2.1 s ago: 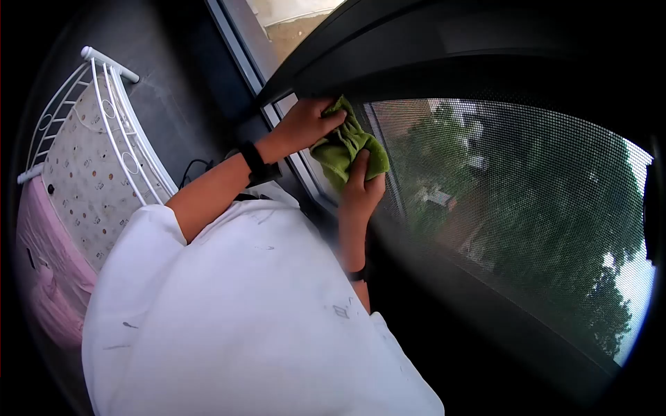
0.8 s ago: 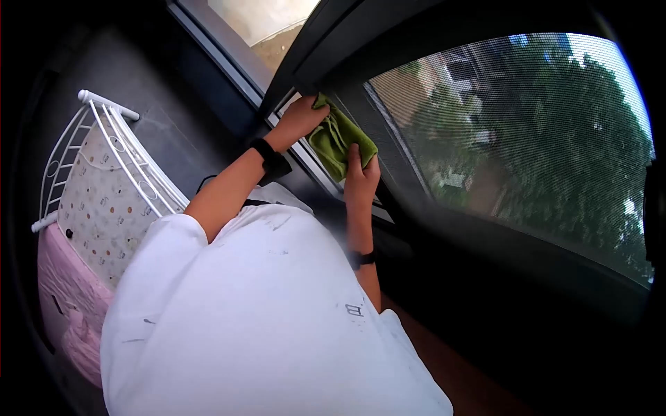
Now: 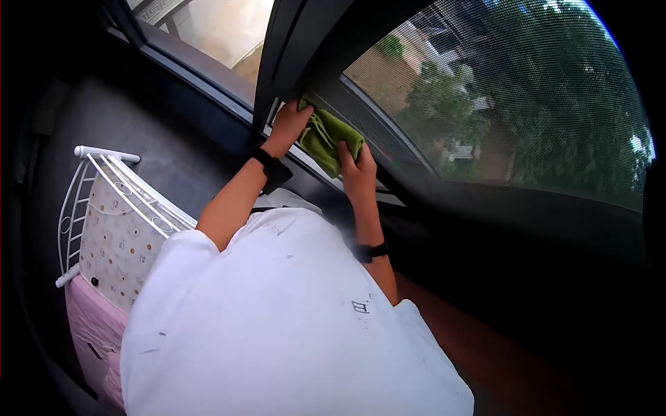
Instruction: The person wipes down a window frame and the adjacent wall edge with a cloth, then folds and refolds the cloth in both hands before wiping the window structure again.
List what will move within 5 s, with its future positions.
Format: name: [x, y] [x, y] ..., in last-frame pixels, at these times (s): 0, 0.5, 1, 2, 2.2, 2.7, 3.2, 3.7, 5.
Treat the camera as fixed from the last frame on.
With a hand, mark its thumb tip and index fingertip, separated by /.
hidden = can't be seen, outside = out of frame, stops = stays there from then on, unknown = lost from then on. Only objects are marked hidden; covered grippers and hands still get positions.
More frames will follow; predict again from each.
green cleaning cloth: [329, 137] [330, 133] [360, 147] [483, 209] [445, 215] [441, 207] [494, 217] [402, 210] [410, 176]
left hand: [313, 103]/[309, 103] [309, 97]/[305, 98] [343, 127]/[344, 128] [461, 206]/[470, 188] [436, 213]/[439, 198] [437, 204]/[439, 192] [483, 227]/[506, 207] [405, 218]/[422, 206] [398, 188]/[403, 171]
right hand: [343, 145]/[344, 142] [351, 141]/[351, 137] [385, 160]/[381, 159] [493, 219]/[509, 221] [460, 221]/[473, 223] [450, 218]/[463, 213] [481, 221]/[511, 224] [393, 215]/[413, 201] [411, 181]/[435, 178]

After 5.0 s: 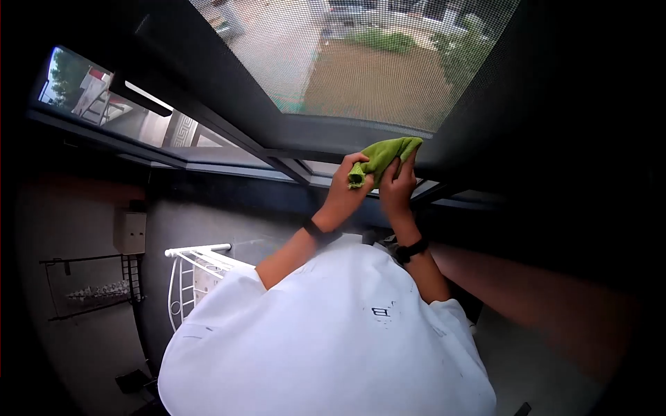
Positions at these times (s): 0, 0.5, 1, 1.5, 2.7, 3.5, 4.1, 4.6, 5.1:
green cleaning cloth: [382, 157] [309, 154] [245, 167] [291, 173] [378, 163] [565, 282] [571, 264] [576, 265] [540, 252]
left hand: [371, 175]/[365, 159] [299, 172]/[292, 160] [247, 180]/[240, 174] [295, 183]/[289, 174] [365, 180]/[361, 172] [539, 276]/[560, 277] [546, 255]/[564, 247] [550, 265]/[553, 251] [500, 230]/[514, 208]
right hand: [392, 160]/[415, 142] [314, 161]/[334, 142] [255, 168]/[262, 140] [301, 179]/[295, 150] [390, 161]/[400, 140] [562, 295]/[578, 300] [570, 273]/[591, 273] [593, 274]/[612, 268] [590, 261]/[604, 246]

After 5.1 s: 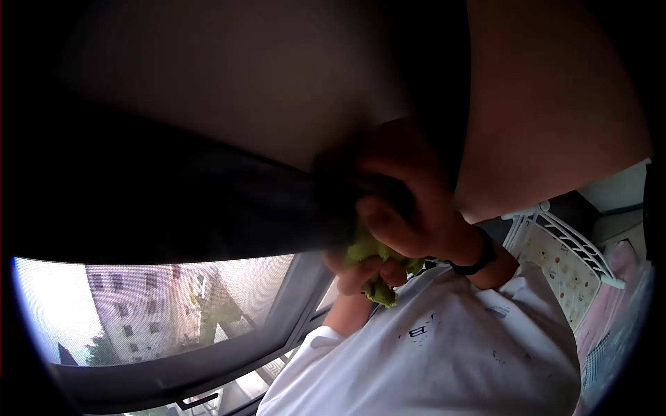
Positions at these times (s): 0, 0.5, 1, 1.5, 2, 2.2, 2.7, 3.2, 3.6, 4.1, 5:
green cleaning cloth: [373, 248] [355, 255] [382, 208] [403, 217] [396, 227] [417, 211] [376, 200] [349, 192] [376, 210] [412, 213] [386, 191]
left hand: [367, 252]/[351, 227] [350, 225]/[326, 202] [388, 232]/[367, 226] [405, 238]/[384, 243] [409, 259]/[368, 242] [423, 244]/[385, 241] [395, 238]/[363, 264] [391, 240]/[348, 274] [427, 248]/[398, 279] [443, 254]/[388, 266] [413, 220]/[358, 254]
right hand: [369, 204]/[355, 162] [342, 185]/[336, 178] [378, 122]/[368, 135] [418, 128]/[404, 135] [407, 140]/[393, 131] [422, 111]/[397, 98] [387, 146]/[373, 126] [394, 218]/[350, 133] [398, 256]/[344, 146] [436, 223]/[374, 119] [380, 204]/[314, 93]

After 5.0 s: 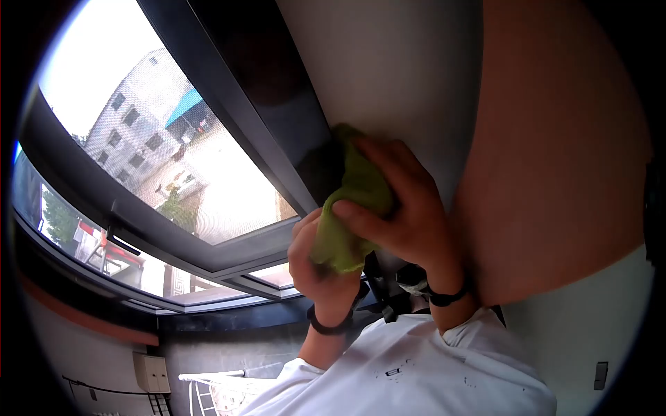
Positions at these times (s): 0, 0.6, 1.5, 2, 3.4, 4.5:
green cleaning cloth: [354, 203] [335, 198] [335, 205] [331, 195] [353, 197] [382, 198]
left hand: [357, 234]/[318, 218] [336, 224]/[298, 220] [337, 220]/[310, 213] [328, 223]/[307, 210] [370, 243]/[345, 226] [438, 245]/[400, 213]
right hand: [345, 203]/[360, 139] [323, 194]/[335, 149] [324, 190]/[335, 146] [320, 195]/[335, 145] [361, 165]/[368, 144] [368, 198]/[367, 141]

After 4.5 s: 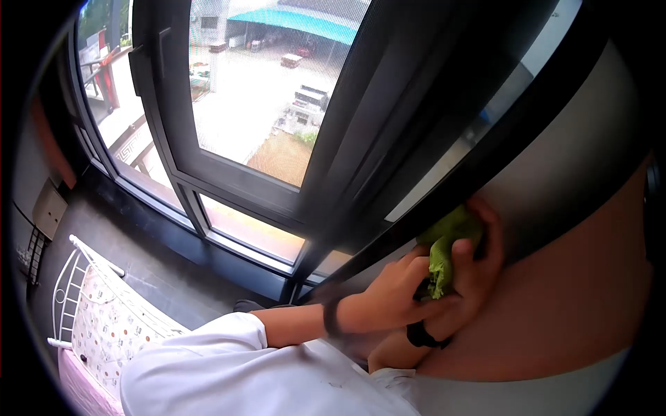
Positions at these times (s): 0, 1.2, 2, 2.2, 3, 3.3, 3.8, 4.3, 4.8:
green cleaning cloth: [447, 244] [411, 260] [389, 241] [390, 230] [398, 246] [384, 242] [408, 257] [413, 263] [443, 283]
left hand: [450, 303]/[441, 262] [388, 302]/[396, 266] [374, 253]/[364, 209] [373, 247]/[357, 201] [381, 276]/[396, 253] [369, 271]/[367, 230] [391, 285]/[401, 258] [401, 296]/[410, 272] [417, 316]/[432, 293]
right hand: [457, 241]/[476, 202] [446, 226]/[457, 205] [448, 231]/[466, 211] [436, 234]/[460, 219] [437, 231]/[451, 213] [436, 233]/[453, 212] [446, 263]/[464, 245] [437, 257]/[446, 225] [470, 291]/[480, 260]

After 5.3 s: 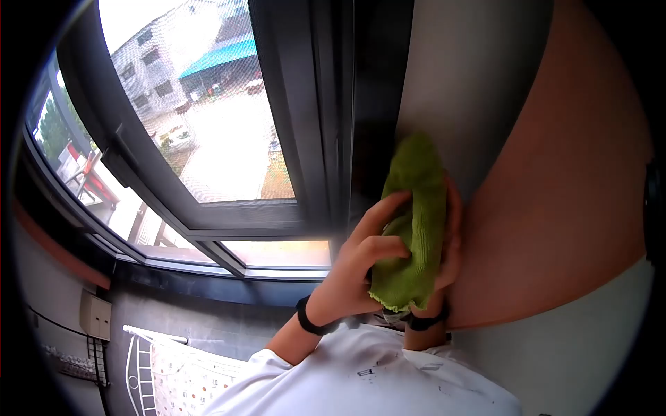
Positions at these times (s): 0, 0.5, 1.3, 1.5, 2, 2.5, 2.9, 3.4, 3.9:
green cleaning cloth: [416, 224] [428, 231] [401, 211] [389, 210] [373, 225] [364, 228] [370, 238] [381, 247] [382, 247]
left hand: [417, 284]/[411, 247] [430, 283]/[421, 258] [415, 262]/[391, 224] [414, 248]/[387, 216] [383, 263]/[359, 225] [370, 265]/[345, 220] [377, 261]/[355, 234] [384, 267]/[368, 242] [394, 273]/[372, 244]
right hand: [459, 234]/[439, 173] [456, 229]/[448, 179] [419, 179]/[418, 149] [393, 180]/[404, 143] [381, 186]/[391, 150] [374, 195]/[389, 163] [373, 194]/[386, 171] [388, 200]/[394, 180] [398, 201]/[398, 188]

